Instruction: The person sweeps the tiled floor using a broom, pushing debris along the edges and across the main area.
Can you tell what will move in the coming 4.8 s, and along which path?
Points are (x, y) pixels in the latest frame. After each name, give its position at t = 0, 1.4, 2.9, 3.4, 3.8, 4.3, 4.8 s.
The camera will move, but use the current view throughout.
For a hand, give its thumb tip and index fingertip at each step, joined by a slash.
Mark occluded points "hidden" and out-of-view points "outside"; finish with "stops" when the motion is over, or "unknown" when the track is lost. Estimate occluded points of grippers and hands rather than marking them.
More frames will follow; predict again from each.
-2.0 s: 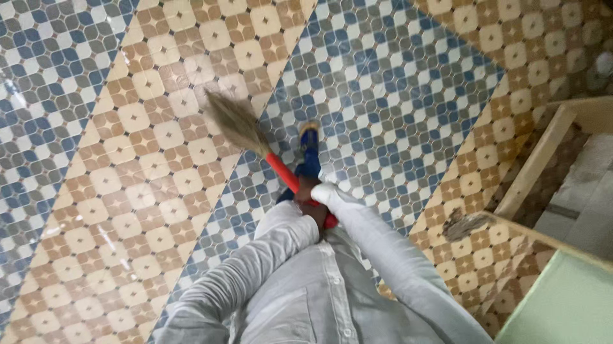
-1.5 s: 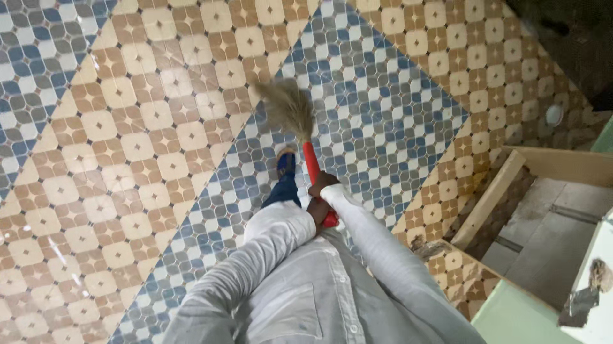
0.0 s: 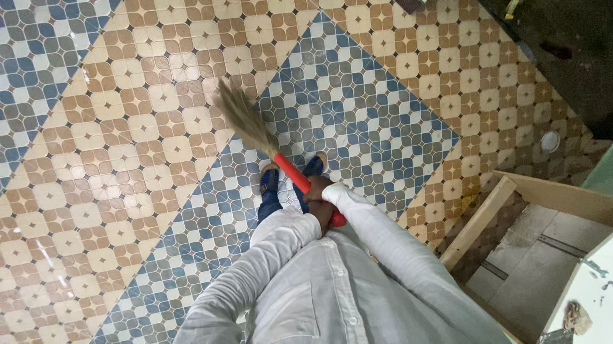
grass broom with red handle: (279, 159) (364, 137) (305, 44) (331, 32) (285, 59) outside (362, 40)
left hand: (338, 201)/(330, 196) (389, 182)/(389, 178) (309, 104)/(302, 100) (314, 96)/(302, 88) (298, 90)/(306, 89) (309, 77)/(293, 67) (329, 77)/(319, 84)
right hand: (307, 199)/(308, 184) (364, 175)/(370, 164) (288, 73)/(292, 78) (305, 63)/(314, 71) (271, 76)/(279, 87) (293, 47)/(300, 49) (326, 47)/(332, 62)

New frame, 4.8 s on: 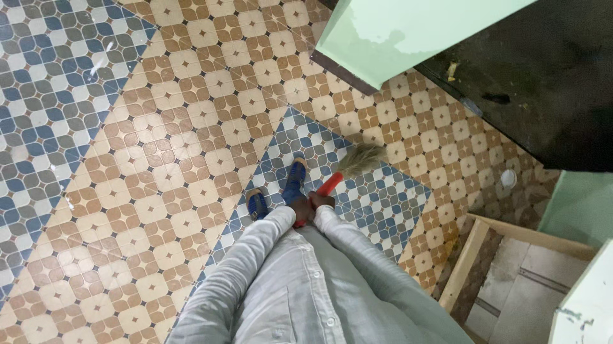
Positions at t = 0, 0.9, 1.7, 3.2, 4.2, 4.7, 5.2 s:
grass broom with red handle: (338, 178) (356, 121) (352, 113) (289, 96) (259, 71) (226, 25) (260, 27)
left hand: (315, 214)/(307, 218) (356, 174)/(336, 170) (253, 184)/(243, 181) (181, 150)/(178, 150) (170, 149)/(166, 149) (166, 166)/(162, 167) (173, 157)/(168, 159)
right hand: (308, 190)/(315, 196) (332, 158)/(339, 159) (364, 167)/(366, 148) (286, 89)/(284, 91) (257, 80)/(258, 86) (240, 38)/(245, 52) (260, 62)/(267, 60)

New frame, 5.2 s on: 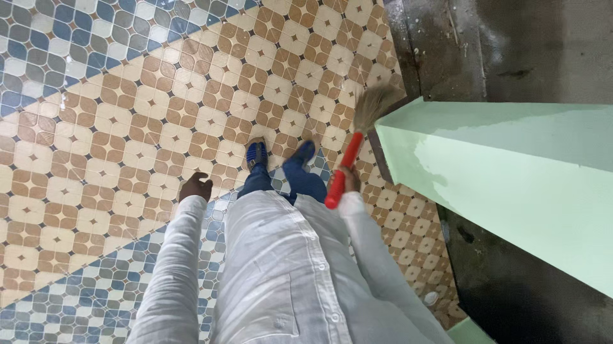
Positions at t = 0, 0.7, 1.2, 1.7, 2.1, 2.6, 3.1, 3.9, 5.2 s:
grass broom with red handle: (357, 139) (385, 79) (396, 111) (402, 120) (451, 85) (431, 101) (417, 97) (441, 27) outside
left hand: (211, 181)/(205, 176) (239, 203)/(232, 200) (272, 176)/(264, 171) (271, 187)/(263, 183) (281, 178)/(273, 173) (275, 171)/(266, 166) (273, 136)/(264, 131) outside outside
right hand: (338, 166)/(343, 163) (401, 92)/(392, 91) (399, 171)/(409, 143) (406, 158)/(409, 134) (432, 122)/(447, 104) (416, 130)/(428, 119) (395, 108)/(398, 109) (416, 53)/(435, 53) outside

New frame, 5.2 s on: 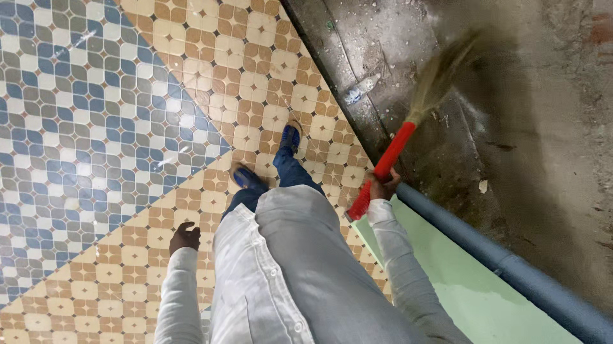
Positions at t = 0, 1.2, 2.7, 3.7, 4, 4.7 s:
grass broom with red handle: (408, 127) (255, 158) (121, 99) outside outside outside
left hand: (199, 227)/(194, 222) (189, 274)/(186, 271) (153, 213)/(152, 211) (44, 144)/(48, 140) (14, 131)/(20, 120) (52, 92)/(61, 94)
right hand: (364, 174)/(379, 164) (283, 201)/(281, 181) (184, 113)/(166, 97) (50, 117)/(34, 81) (20, 140)/outside (44, 93)/(44, 64)

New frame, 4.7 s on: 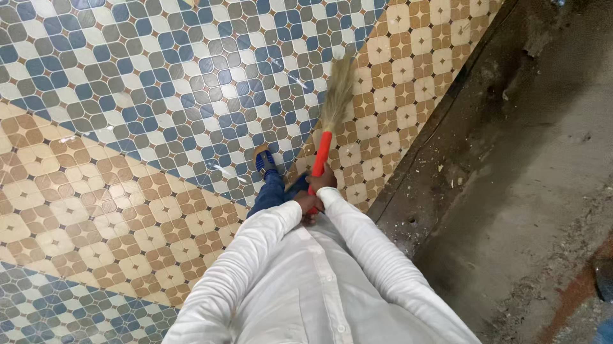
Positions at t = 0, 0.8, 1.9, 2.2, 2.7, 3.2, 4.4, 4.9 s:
grass broom with red handle: (327, 136) (322, 123) (397, 116) (433, 116) (425, 87) (475, 103) (463, 62) (448, 9)
left hand: (323, 207)/(320, 205) (331, 182)/(328, 183) (384, 164)/(380, 165) (397, 171)/(394, 168) (415, 154)/(410, 152) (431, 138)/(429, 138) (413, 113)/(413, 109) (434, 80)/(434, 80)
right hand: (305, 178)/(320, 165) (309, 166)/(312, 155) (370, 145)/(375, 138) (394, 141)/(401, 139) (398, 126)/(407, 112) (435, 110)/(443, 116) (425, 83)/(439, 82) (429, 56)/(434, 45)

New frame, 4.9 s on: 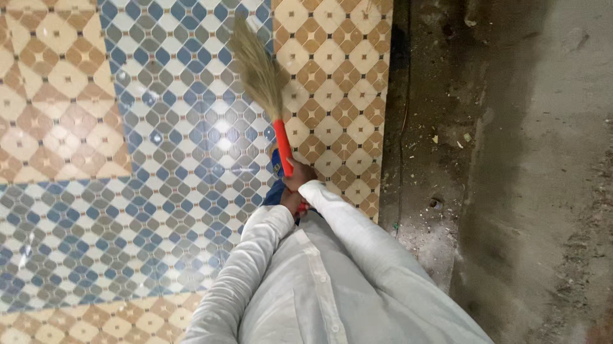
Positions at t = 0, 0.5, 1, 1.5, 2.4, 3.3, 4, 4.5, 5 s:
grass broom with red handle: (279, 124) (360, 114) (315, 41) (402, 45) outside outside outside outside outside
left hand: (303, 195)/(305, 192) (328, 191)/(330, 184) (352, 120)/(354, 122) (395, 122)/(395, 118) (398, 46)/(394, 51) outside outside outside outside
right hand: (285, 179)/(289, 157) (324, 159)/(338, 145) (334, 102)/(330, 84) (377, 93)/(384, 85) (369, 40)/(364, 29) outside outside outside outside

